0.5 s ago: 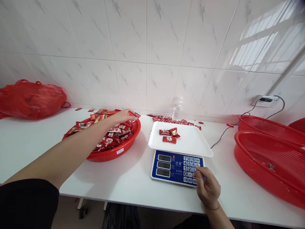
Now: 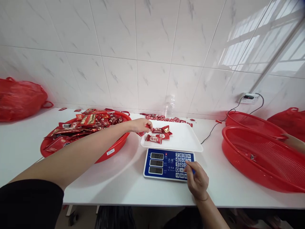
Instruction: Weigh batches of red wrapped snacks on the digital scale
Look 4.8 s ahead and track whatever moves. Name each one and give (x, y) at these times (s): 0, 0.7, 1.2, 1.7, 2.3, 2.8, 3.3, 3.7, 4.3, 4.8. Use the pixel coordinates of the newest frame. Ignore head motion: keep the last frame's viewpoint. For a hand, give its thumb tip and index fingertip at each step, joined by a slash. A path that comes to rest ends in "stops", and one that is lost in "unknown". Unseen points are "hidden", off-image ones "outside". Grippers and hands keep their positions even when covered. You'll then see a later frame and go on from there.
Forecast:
small red and white candy: hidden hidden hidden hidden hidden hidden hidden (126, 122) (150, 119) hidden
left hand: (150, 132)/(152, 132) (154, 134)/(164, 123) (152, 133)/(154, 133) (149, 125)/(148, 126) (125, 129)/(123, 128) unknown

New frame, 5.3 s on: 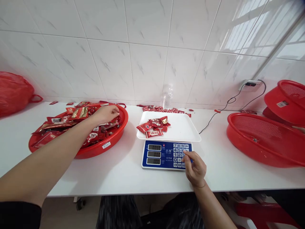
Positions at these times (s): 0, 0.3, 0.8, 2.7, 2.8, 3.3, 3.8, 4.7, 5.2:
bunch of red snack packets: (154, 127) (154, 127) (147, 126) hidden hidden hidden hidden hidden hidden
left hand: (119, 114)/(119, 113) (130, 123)/(129, 115) (127, 136)/(125, 127) (131, 134)/(131, 128) (132, 135)/(133, 130) (115, 125)/(114, 121) (117, 132)/(114, 120) (120, 120)/(118, 119) (125, 121)/(125, 119)
right hand: (186, 157)/(183, 152) (180, 152)/(177, 146) (146, 137)/(144, 121) (231, 118)/(233, 117) (211, 122)/(211, 116) (136, 177)/(129, 174) (141, 170)/(136, 168) stops

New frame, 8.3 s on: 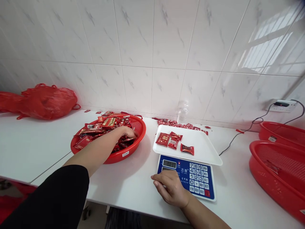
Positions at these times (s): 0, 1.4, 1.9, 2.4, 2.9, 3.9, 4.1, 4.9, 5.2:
red snack packet with dark label: (187, 149) (187, 149) (187, 149) (186, 147) (181, 141) stops
small dark red candy: hidden (166, 126) (171, 130) stops
long red and white snack packet: hidden hidden (159, 120) (149, 138) (150, 140) (159, 147) (160, 147) (161, 146) (172, 135)
left hand: (136, 140)/(137, 139) (163, 128)/(168, 128) (160, 122)/(157, 111) (152, 141)/(149, 132) (155, 142)/(151, 135) (159, 150)/(161, 144) (159, 150)/(162, 145) (159, 148)/(159, 145) (155, 143)/(155, 138)
right hand: (156, 183)/(151, 179) (156, 182)/(152, 179) (156, 184)/(152, 179) (192, 148)/(187, 146) (188, 137)/(185, 136) (168, 147)/(167, 148) (169, 147)/(170, 149) (170, 145)/(172, 148) (177, 136)/(179, 141)

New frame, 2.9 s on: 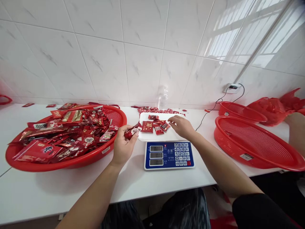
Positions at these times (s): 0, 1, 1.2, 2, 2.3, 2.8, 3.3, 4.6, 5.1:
long red and white snack packet: (133, 132) (146, 137) (146, 137) (147, 135) (158, 123) (159, 126) stops
left hand: (138, 134)/(133, 127) (144, 141)/(146, 134) (145, 141)/(147, 135) (144, 139)/(144, 135) (139, 134)/(138, 129) (134, 132)/(135, 128) (136, 132)/(137, 128) (136, 132)/(136, 128) (103, 120)/(105, 119)
right hand: (170, 123)/(167, 122) (153, 135)/(153, 136) (154, 135)/(155, 137) (156, 133)/(158, 136) (160, 123)/(163, 127) (173, 116)/(173, 120) (179, 127)/(183, 133) (155, 176)/(155, 176) (161, 174)/(160, 177)

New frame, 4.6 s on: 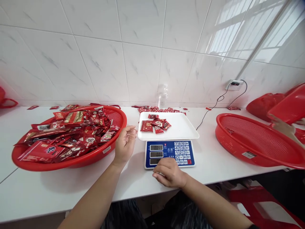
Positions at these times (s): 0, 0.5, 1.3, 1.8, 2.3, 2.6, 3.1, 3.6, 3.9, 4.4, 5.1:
left hand: (135, 132)/(135, 128) (103, 121)/(105, 120) (109, 123)/(106, 128) (116, 126)/(116, 127) (112, 134)/(110, 133) (112, 138)/(109, 134) (112, 121)/(109, 121) (113, 132)/(110, 132) (105, 142)/(103, 139) (105, 142)/(105, 139) unknown
right hand: (155, 175)/(154, 175) (161, 173)/(159, 176) (161, 171)/(159, 175) stops

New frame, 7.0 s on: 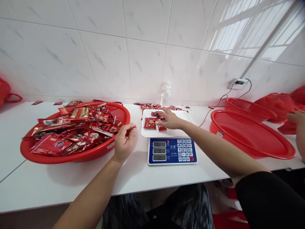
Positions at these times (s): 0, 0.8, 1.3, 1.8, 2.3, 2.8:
right hand: (155, 123)/(156, 113) (155, 117)/(158, 118) (207, 102)/(208, 107) (186, 112)/(187, 107) (142, 131)/(144, 121) (149, 126)/(152, 120)

